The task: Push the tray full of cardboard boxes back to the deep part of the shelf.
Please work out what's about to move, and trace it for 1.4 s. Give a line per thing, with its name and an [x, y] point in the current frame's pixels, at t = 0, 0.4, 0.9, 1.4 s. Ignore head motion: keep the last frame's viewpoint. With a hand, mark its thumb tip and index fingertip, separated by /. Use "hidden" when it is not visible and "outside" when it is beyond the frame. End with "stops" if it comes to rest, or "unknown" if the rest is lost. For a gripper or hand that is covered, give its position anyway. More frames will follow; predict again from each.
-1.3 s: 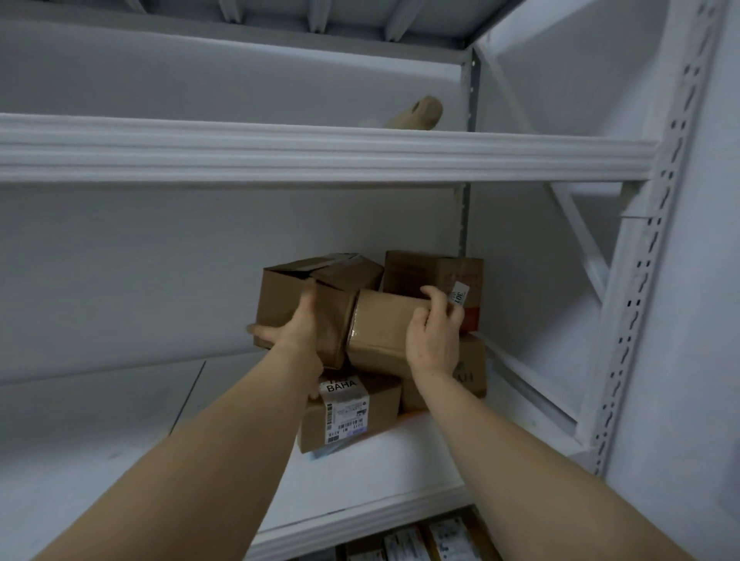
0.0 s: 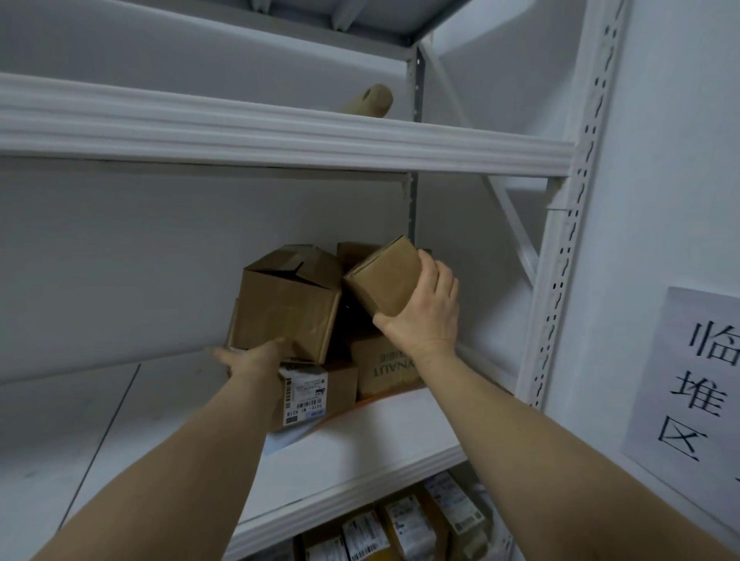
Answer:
small taped cardboard box: [388, 279] [385, 258] [338, 228] [325, 245]
cardboard box with loose top flaps: [287, 304] [324, 302] [317, 305] [316, 310]
left hand: [294, 336]/[222, 348] [303, 321]/[282, 320] [267, 258]/[274, 276] [301, 272]/[290, 268]
right hand: [374, 309]/[421, 248] [374, 293]/[415, 234] [338, 265]/[363, 200] [343, 258]/[332, 214]

